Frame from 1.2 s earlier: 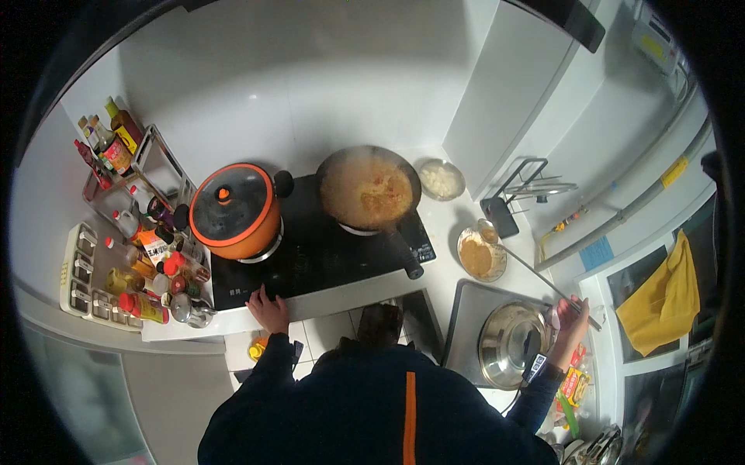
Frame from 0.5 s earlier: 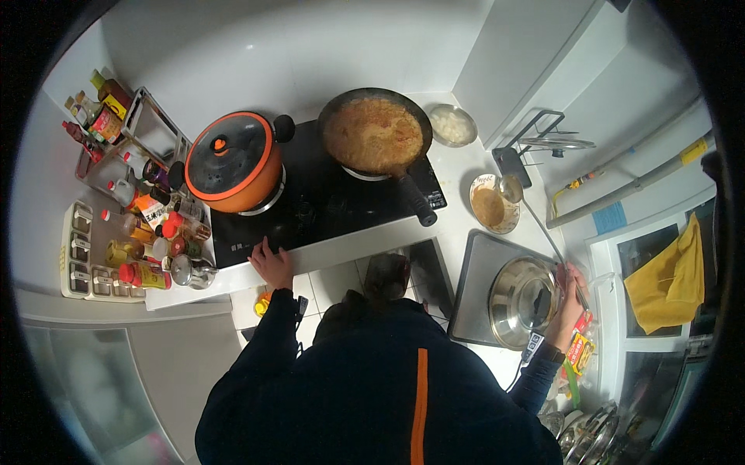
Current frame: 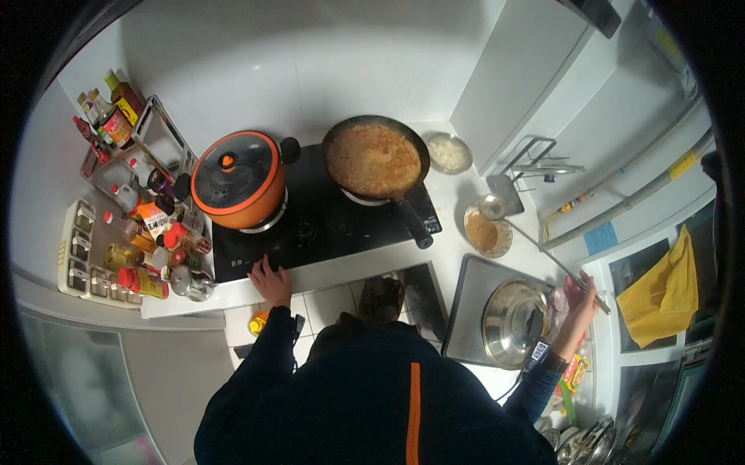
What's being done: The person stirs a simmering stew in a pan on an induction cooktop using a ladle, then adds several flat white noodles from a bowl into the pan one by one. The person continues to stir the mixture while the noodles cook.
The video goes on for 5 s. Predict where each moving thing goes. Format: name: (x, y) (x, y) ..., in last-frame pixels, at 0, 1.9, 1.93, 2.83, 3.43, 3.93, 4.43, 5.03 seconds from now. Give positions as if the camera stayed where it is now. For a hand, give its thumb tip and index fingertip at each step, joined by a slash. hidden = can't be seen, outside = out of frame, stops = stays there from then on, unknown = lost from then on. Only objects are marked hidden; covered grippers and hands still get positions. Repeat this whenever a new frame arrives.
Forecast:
long steel ladle: (537, 245) (439, 174) (439, 173) (528, 219) (542, 258) (526, 213) (454, 168) (452, 193)
right hand: (593, 278)/(583, 273) (495, 179)/(483, 179) (495, 179)/(482, 179) (599, 252)/(587, 244) (573, 298)/(569, 292) (589, 251)/(579, 243) (515, 177)/(498, 181) (501, 220)/(490, 220)

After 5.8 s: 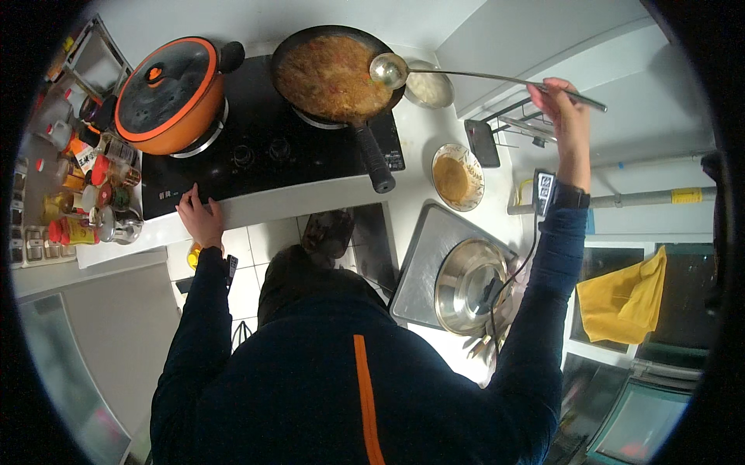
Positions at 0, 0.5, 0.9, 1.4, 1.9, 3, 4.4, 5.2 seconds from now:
long steel ladle: (484, 77) (473, 49) (462, 57) (446, 70) (426, 72) (406, 126) (420, 121) (497, 237)
right hand: (554, 88)/(546, 84) (554, 24)/(539, 26) (536, 33)/(526, 35) (527, 48)/(518, 50) (512, 48)/(502, 49) (500, 154)/(481, 150) (496, 177)/(484, 164) (526, 289)/(522, 278)

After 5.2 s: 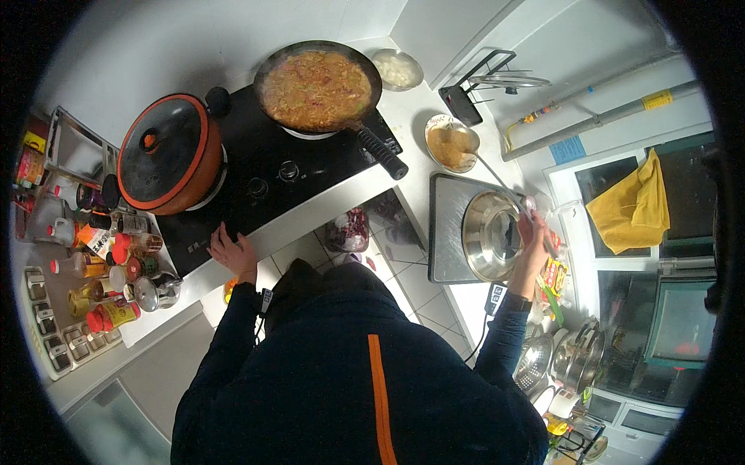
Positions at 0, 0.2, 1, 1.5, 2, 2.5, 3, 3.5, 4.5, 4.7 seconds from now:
long steel ladle: (503, 185) (504, 191) (448, 111) (413, 132) (418, 131) (416, 122) (422, 123) (448, 96) (412, 42) (409, 47)
right hand: (541, 221)/(535, 213) (525, 229)/(523, 221) (522, 151)/(510, 143) (476, 163)/(462, 159) (477, 163)/(463, 159) (474, 148)/(459, 144) (474, 150)/(464, 144) (523, 115)/(512, 114) outside/(459, 2) (466, 4)/(459, 8)

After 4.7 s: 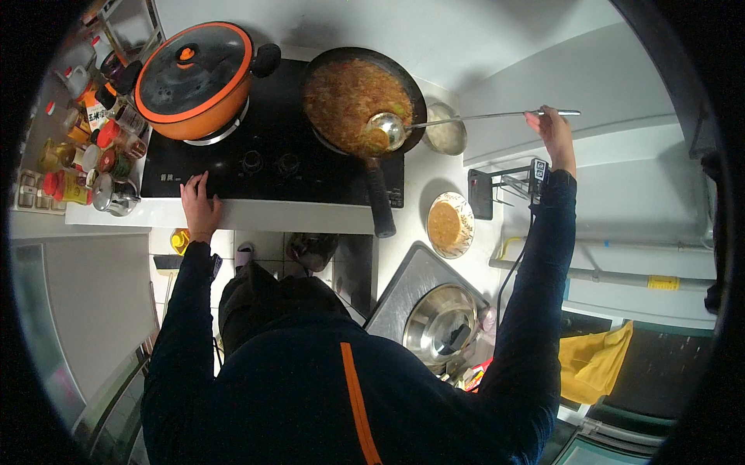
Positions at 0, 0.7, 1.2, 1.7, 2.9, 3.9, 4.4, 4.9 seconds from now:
long steel ladle: (470, 116) (470, 116) (453, 124) (435, 125) (429, 172) (431, 137) (463, 154) (486, 284)
right hand: (547, 107)/(537, 108) (552, 113)/(545, 114) (537, 116)/(529, 116) (524, 130)/(513, 131) (498, 217)/(489, 210) (503, 185)/(495, 179) (520, 220)/(514, 213) (510, 336)/(508, 328)

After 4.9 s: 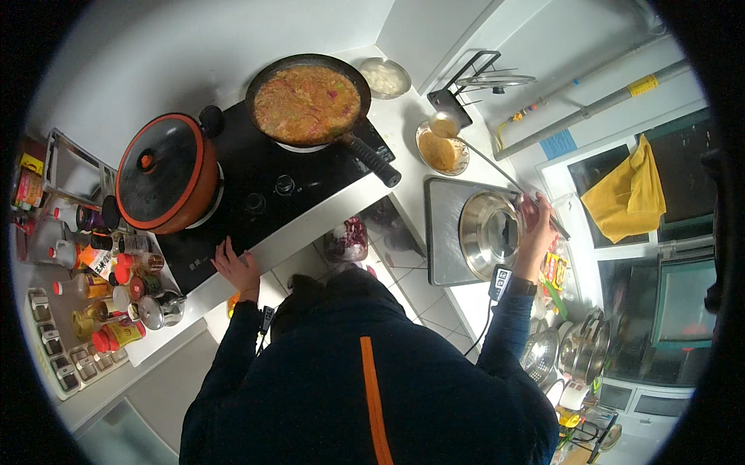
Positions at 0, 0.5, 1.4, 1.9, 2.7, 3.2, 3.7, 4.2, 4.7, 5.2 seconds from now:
long steel ladle: (496, 169) (492, 182) (489, 196) (461, 199) (456, 216) (456, 216) (456, 216) (448, 183) (512, 158) (567, 117)
patterned ceramic bowl of broth: (441, 149) (441, 149) (441, 149) (441, 149) (447, 143) (453, 146) (463, 149) stops
left hand: (245, 252)/(228, 237) (244, 252)/(228, 238) (244, 252)/(228, 236) (245, 252)/(227, 238) (273, 238)/(257, 225) (309, 220)/(295, 205) (332, 212)/(325, 196) (338, 180)/(356, 180) (355, 161)/(378, 162) (363, 159)/(382, 160)
right hand: (545, 201)/(540, 196) (508, 220)/(506, 213) (507, 240)/(506, 234) (468, 244)/(456, 238) (413, 146)/(413, 137) (414, 147)/(415, 130) (421, 163)/(420, 147) (414, 198)/(411, 193) (516, 155)/(516, 151) (596, 133)/(594, 128)

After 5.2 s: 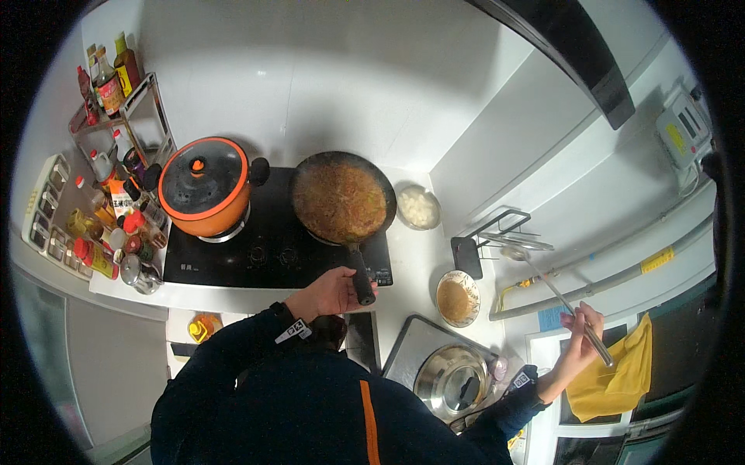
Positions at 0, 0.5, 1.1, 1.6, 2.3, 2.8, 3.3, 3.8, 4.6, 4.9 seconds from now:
long steel ladle: (556, 293) (432, 248) (390, 264) (410, 283) (371, 240) (397, 227) (373, 218) (380, 238) (400, 280) (378, 261)
right hand: (579, 314)/(579, 309) (457, 274)/(456, 268) (409, 285)/(407, 275) (454, 314)/(442, 309) (405, 265)/(397, 257) (442, 258)/(431, 249) (433, 253)/(419, 245) (452, 281)/(441, 274) (463, 317)/(445, 315) (426, 289)/(412, 287)

